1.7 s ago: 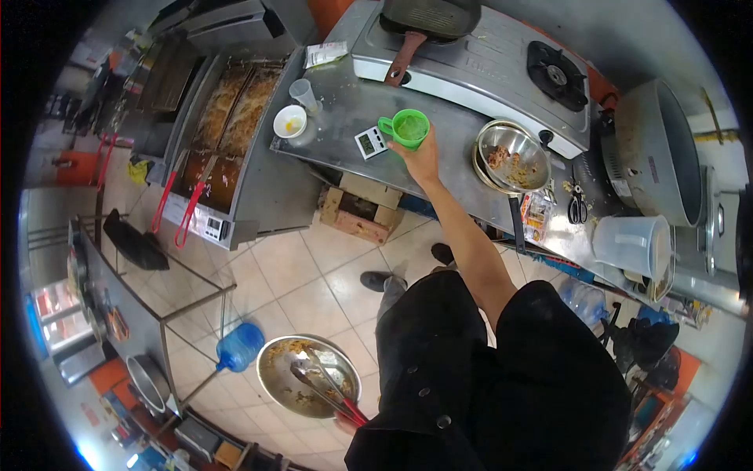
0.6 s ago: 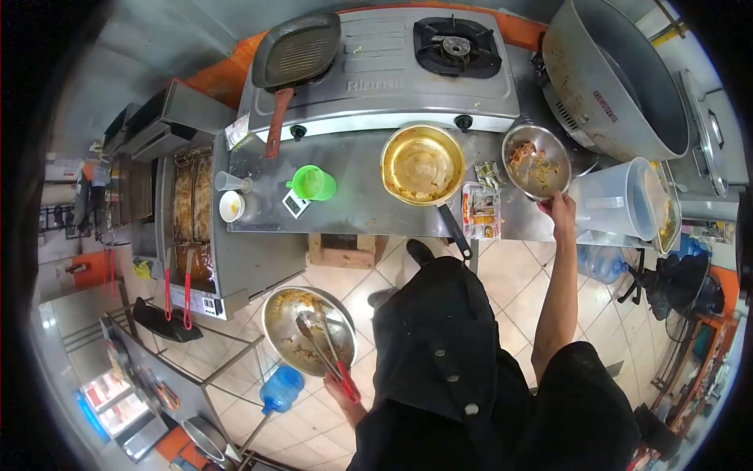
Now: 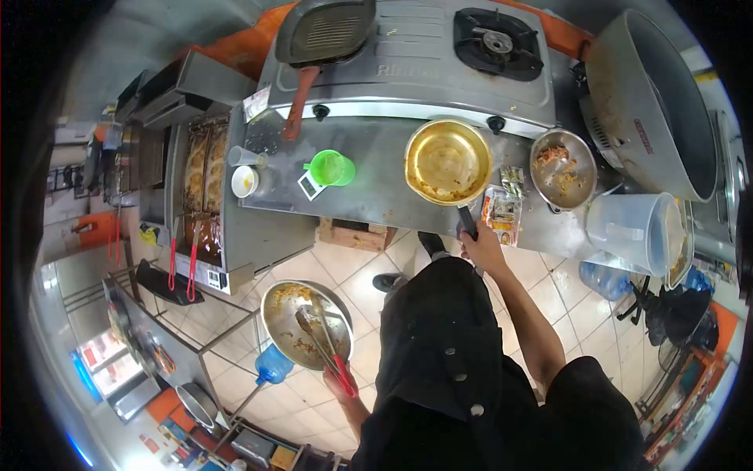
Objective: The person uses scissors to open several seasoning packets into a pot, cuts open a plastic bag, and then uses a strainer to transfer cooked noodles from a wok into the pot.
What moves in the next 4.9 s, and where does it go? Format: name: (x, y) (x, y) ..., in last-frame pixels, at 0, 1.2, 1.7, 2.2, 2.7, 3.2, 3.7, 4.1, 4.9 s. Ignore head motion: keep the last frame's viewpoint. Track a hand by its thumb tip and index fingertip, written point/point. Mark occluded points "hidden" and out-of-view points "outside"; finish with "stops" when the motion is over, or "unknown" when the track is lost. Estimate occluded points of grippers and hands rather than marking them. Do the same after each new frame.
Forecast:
gold saucepan with black handle: (448, 162) (614, 176) (599, 166) (575, 170) (640, 160) (591, 129) (236, 199) (242, 274) (222, 292)
large steel mixing bowl: (306, 325) (285, 333) (283, 323) (291, 326) (290, 327) (282, 328) (285, 335) (317, 357) (237, 371)
red-handled metal tongs: (326, 347) (303, 355) (301, 347) (310, 349) (309, 351) (300, 352) (313, 360) (344, 364) (251, 374)
left hand: (341, 358)/(338, 354) (301, 364)/(309, 359) (300, 355)/(306, 349) (308, 359)/(315, 354) (309, 359)/(316, 355) (307, 356)/(309, 357) (308, 369)/(313, 365) (346, 377)/(348, 372) (255, 383)/(257, 380)
right hand: (460, 229)/(466, 223) (573, 227)/(581, 227) (578, 235)/(590, 233) (566, 233)/(576, 229) (597, 230)/(599, 222) (557, 235)/(558, 218) (301, 250)/(302, 232) (274, 268)/(271, 259) (234, 295)/(235, 289)

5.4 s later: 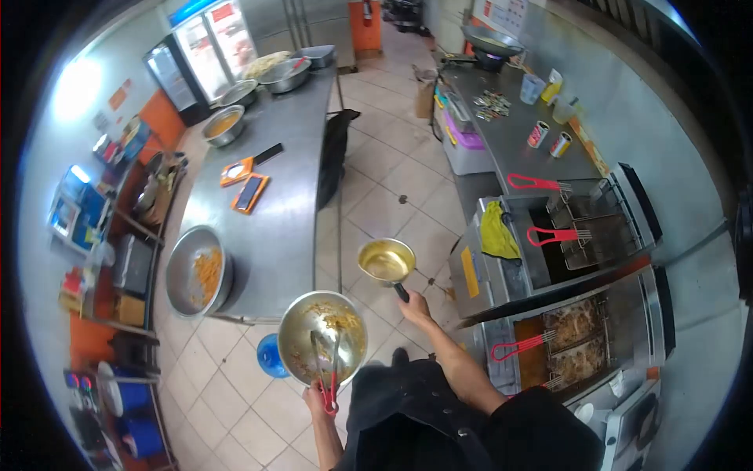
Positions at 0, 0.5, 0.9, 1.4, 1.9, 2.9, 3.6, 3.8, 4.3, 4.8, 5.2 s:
gold saucepan with black handle: (386, 261) (399, 178) (445, 141) (477, 81) (506, 84) (514, 89) (532, 118) stops
large steel mixing bowl: (322, 339) (319, 202) (342, 118) (398, 92) (447, 76) (469, 73) stops
red-handled metal tongs: (327, 371) (315, 230) (333, 133) (392, 100) (436, 76) (458, 71) stops
silver foil seasoning packets: hidden hidden hidden hidden hidden hidden hidden (506, 113) (503, 103) (515, 99) (513, 91)
left hand: (314, 375)/(323, 374) (304, 237)/(307, 239) (322, 141)/(325, 144) (380, 104)/(381, 108) (427, 77)/(428, 80) (451, 71)/(450, 75) (423, 90)/(422, 96) (436, 94)/(437, 98) (499, 105)/(507, 103) (498, 104)/(498, 102) (506, 81)/(506, 81)
right hand: (397, 298)/(404, 296) (404, 203)/(410, 204) (434, 160)/(437, 163) (465, 87)/(466, 91) (496, 85)/(498, 89) (506, 91)/(510, 96) (517, 103)/(523, 103) (505, 114)/(508, 118) (507, 106)/(509, 108) (514, 98)/(513, 103) (514, 93)/(511, 98)

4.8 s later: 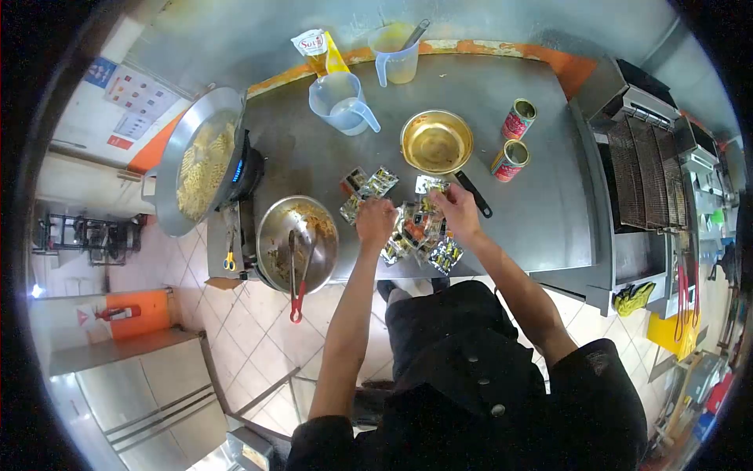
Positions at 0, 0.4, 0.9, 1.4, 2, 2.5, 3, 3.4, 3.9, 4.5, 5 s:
silver foil seasoning packets: (431, 186) (421, 189) (412, 200) (432, 193) (408, 236) (411, 226) (415, 222) (418, 225) (406, 236) (413, 253) (388, 284)
left hand: (394, 208)/(388, 206) (385, 196)/(382, 195) (393, 202)/(395, 207) (413, 210)/(404, 202) (390, 214)/(403, 217) (402, 232)/(400, 230) (413, 236)/(407, 230) (391, 226)/(394, 238) (394, 234)/(400, 242) (413, 260)/(406, 248) (379, 293)/(375, 295)
right hand: (434, 191)/(435, 191) (426, 188)/(426, 194) (421, 200)/(427, 205) (439, 180)/(445, 182) (421, 243)/(406, 232) (438, 225)/(432, 213) (423, 231)/(427, 226) (430, 235)/(433, 234) (433, 254)/(416, 252) (430, 256)/(429, 244) (413, 267)/(405, 249)

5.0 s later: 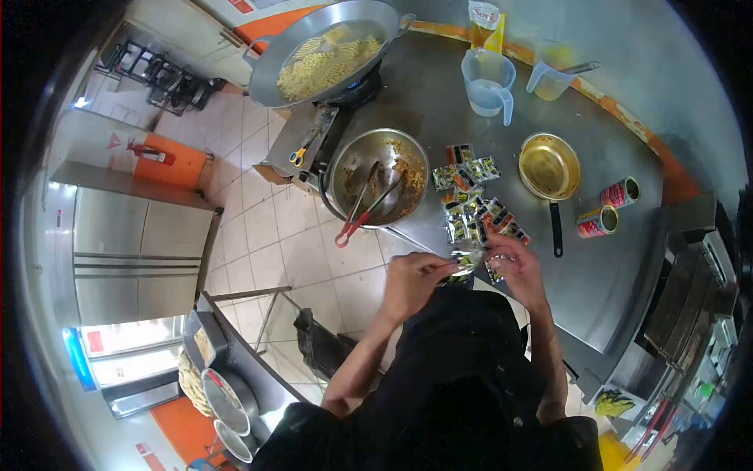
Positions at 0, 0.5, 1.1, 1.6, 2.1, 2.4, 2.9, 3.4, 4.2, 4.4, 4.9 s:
silver foil seasoning packets: (464, 261) (332, 305) (286, 279) (268, 254) (249, 224) (246, 215) (253, 216) (252, 219) (254, 223) (237, 227) (240, 244)
left hand: (452, 264)/(446, 264) (322, 303)/(323, 306) (283, 279)/(286, 280) (260, 245)/(264, 240) (244, 221)/(247, 217) (239, 220)/(243, 209) (248, 218)/(256, 215) (254, 225)/(259, 218) (235, 226)/(255, 218) (234, 224)/(241, 223) (236, 245)/(243, 247)
right hand: (490, 259)/(491, 240) (424, 229)/(430, 238) (425, 182)/(428, 185) (277, 248)/(284, 243) (248, 220)/(253, 212) (253, 216)/(258, 210) (247, 221)/(259, 215) (247, 212)/(258, 215) (247, 207)/(255, 208) (233, 213)/(242, 213) (289, 161)/(292, 156)

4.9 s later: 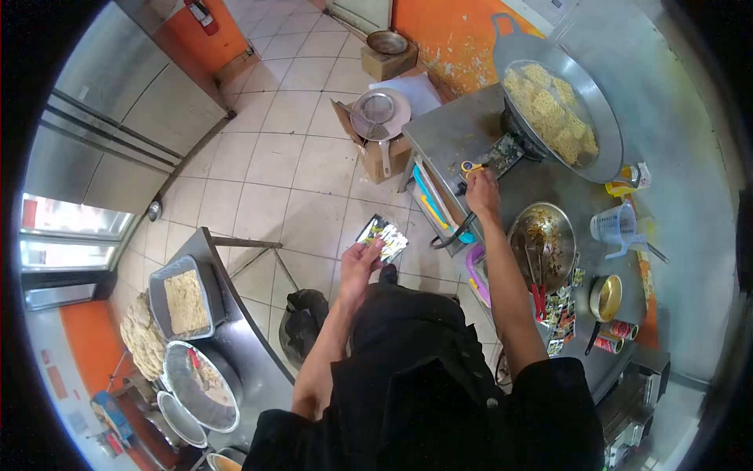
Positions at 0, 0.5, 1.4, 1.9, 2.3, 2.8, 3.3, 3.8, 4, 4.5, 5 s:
silver foil seasoning packets: (382, 239) (360, 246) (428, 232) (448, 244) (445, 240) (452, 246) (454, 257) (454, 260) (457, 264) (488, 245) (584, 293)
yellow-handled scissors: (474, 170) (485, 182) (456, 296) (460, 292) (459, 289) (459, 286) (462, 286) (462, 284) (465, 282) (484, 320) (588, 316)
left hand: (379, 239)/(380, 243) (355, 245)/(360, 245) (426, 232)/(423, 224) (449, 243)/(446, 235) (443, 240)/(441, 233) (451, 247)/(450, 239) (455, 259)/(450, 258) (454, 260)/(449, 260) (461, 264)/(456, 266) (487, 244)/(482, 251) (584, 298)/(574, 297)
right hand: (471, 172)/(473, 168) (478, 180)/(490, 188) (459, 325)/(457, 305) (459, 314)/(460, 303) (457, 310)/(459, 304) (456, 308)/(458, 301) (457, 306)/(460, 300) (459, 303)/(458, 297) (460, 301)/(461, 295) (482, 336)/(479, 331) (594, 317)/(597, 314)

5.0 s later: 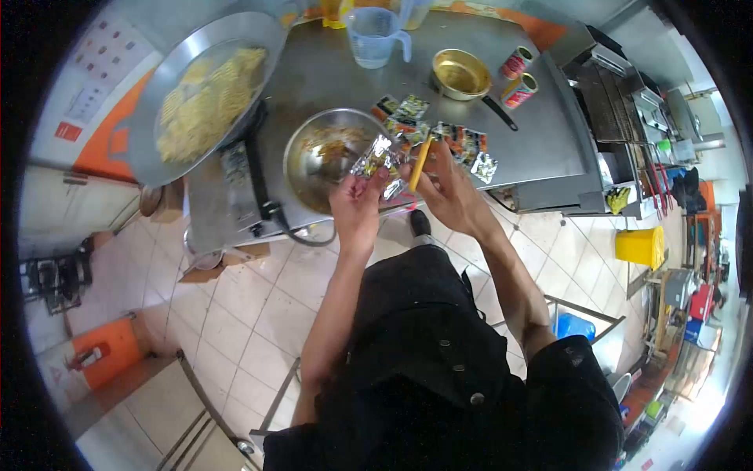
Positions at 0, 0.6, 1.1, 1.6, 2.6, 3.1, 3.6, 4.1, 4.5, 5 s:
silver foil seasoning packets: (379, 161) (469, 60) (456, 57) (463, 57) (466, 60) (463, 58) (464, 56) (463, 63) stops
yellow-handled scissors: (420, 160) (470, 39) (468, 48) (471, 59) (477, 55) (468, 50) (474, 52) (466, 53) (467, 55) (460, 57)
left hand: (382, 167)/(380, 176) (471, 60)/(461, 60) (452, 62)/(447, 54) (459, 56)/(456, 43) (467, 59)/(456, 55) (467, 57)/(459, 54) (469, 57)/(463, 52) (464, 63)/(458, 60) stops
right hand: (411, 169)/(419, 149) (483, 52)/(487, 40) (478, 58)/(483, 48) (477, 66)/(477, 56) (479, 63)/(484, 52) (479, 58)/(482, 47) (479, 61)/(483, 51) (475, 63)/(479, 52) stops

